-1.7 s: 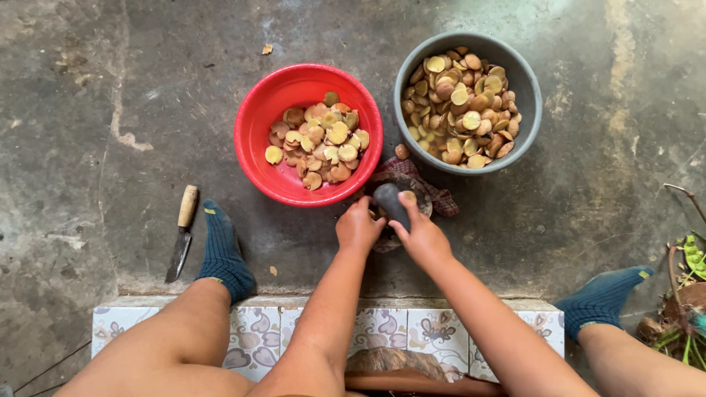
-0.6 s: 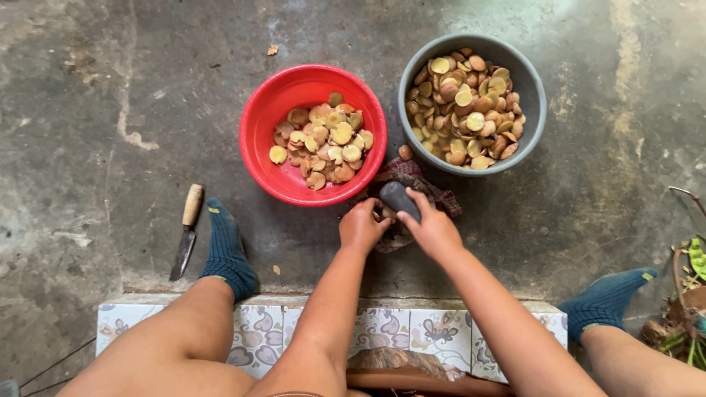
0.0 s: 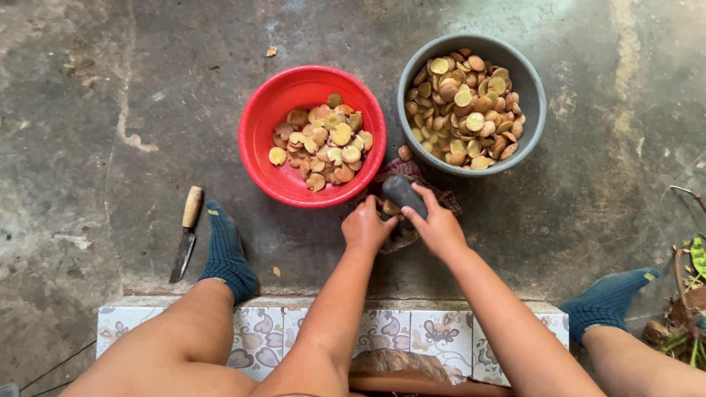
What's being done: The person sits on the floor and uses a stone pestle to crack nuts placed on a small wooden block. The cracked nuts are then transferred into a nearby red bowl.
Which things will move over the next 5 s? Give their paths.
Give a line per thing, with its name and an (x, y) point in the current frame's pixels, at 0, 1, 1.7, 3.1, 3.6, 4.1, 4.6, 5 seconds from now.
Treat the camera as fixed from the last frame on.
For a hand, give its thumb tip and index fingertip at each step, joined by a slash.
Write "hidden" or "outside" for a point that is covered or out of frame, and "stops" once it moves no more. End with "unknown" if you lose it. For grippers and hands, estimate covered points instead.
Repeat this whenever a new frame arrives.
dark stone pestle: (404, 195) (398, 200) (402, 186) (438, 198) stops
tan flat nut: (390, 207) hidden (396, 208) (413, 203) (420, 216) (420, 219) hidden hidden
left hand: (397, 218)/(378, 207) (394, 218)/(381, 210) (378, 209)/(367, 202) (411, 210)/(403, 206) (418, 219)/(402, 212) (421, 229)/(404, 214) (364, 149)/(356, 144) (406, 195)/(411, 195)
right hand: (405, 209)/(416, 184) (398, 215)/(405, 187) (406, 204)/(418, 180) (435, 208)/(453, 190) stops

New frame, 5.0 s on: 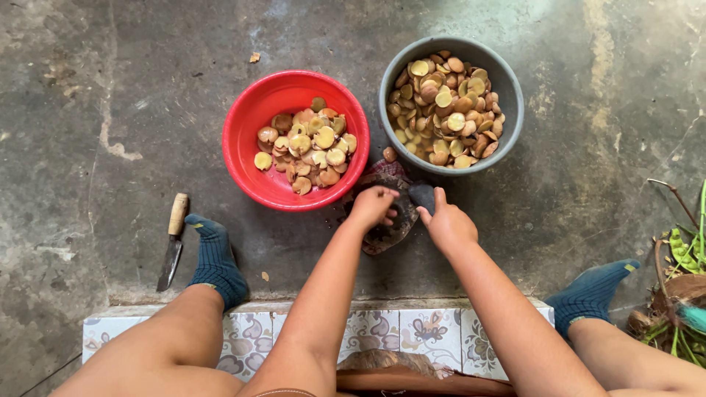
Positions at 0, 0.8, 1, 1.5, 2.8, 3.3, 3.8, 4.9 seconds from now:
dark stone pestle: (422, 197) (394, 193) (400, 190) (397, 184) (395, 202) (403, 194) (405, 196) (417, 198)
left hand: (392, 196)/(397, 195) (386, 211)/(368, 191) (385, 208)/(369, 194) (384, 207)/(369, 195) (366, 190)/(363, 191) (369, 192)/(365, 192) (381, 197)/(381, 189) (388, 205)/(393, 192)
right hand: (419, 209)/(440, 191) (396, 217)/(405, 189) (403, 206)/(411, 179) (400, 203)/(410, 173) (394, 214)/(404, 190) (403, 205)/(415, 183) (405, 207)/(417, 186) (414, 210)/(433, 187)

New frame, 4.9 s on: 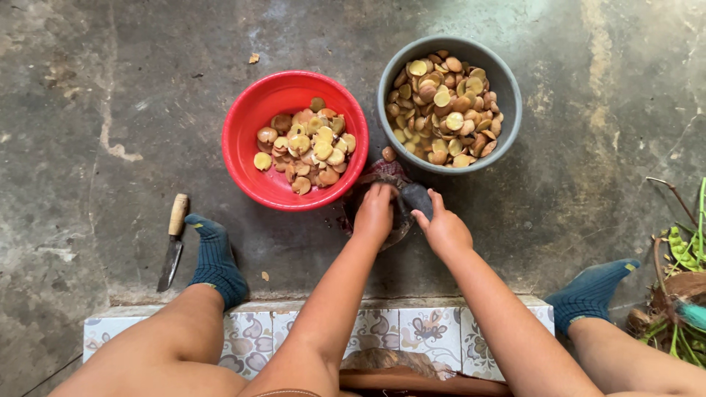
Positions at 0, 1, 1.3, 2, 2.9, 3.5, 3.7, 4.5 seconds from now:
dark stone pestle: (417, 200) (400, 191) (402, 190) (419, 203) (418, 200) (402, 194) (402, 204) (404, 213)
left hand: (388, 206)/(394, 194) (390, 216)/(371, 200) (388, 217)/(370, 202) (398, 214)/(392, 199) (392, 203)/(388, 178) (374, 180)/(377, 157) (378, 177)/(380, 160) (383, 164)/(377, 151)
right hand: (414, 212)/(433, 189) (399, 211)/(408, 180) (403, 201)/(413, 175) (418, 214)/(431, 191) (416, 212)/(430, 188) (404, 216)/(418, 186) (402, 221)/(413, 194) (408, 237)/(412, 202)

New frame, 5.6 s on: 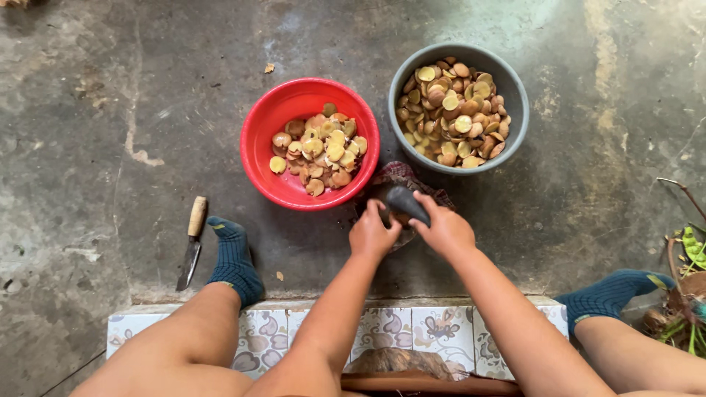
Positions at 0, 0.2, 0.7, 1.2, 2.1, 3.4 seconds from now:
dark stone pestle: (406, 204) (411, 187) (403, 199) (405, 193) (390, 212) (382, 217)
round brown nut: (394, 202) (396, 211) (395, 212) (390, 209) (380, 215) (380, 215)
left hand: (397, 221)/(380, 208) (395, 220)/(387, 206) (376, 223)/(375, 208) (384, 220)/(380, 203) (376, 228)/(360, 210) (360, 219)/(355, 205)
right hand: (411, 224)/(416, 193) (414, 209)/(426, 178) (406, 219)/(413, 188) (408, 214)/(418, 182) (393, 232)/(399, 199) (401, 244)/(389, 217)

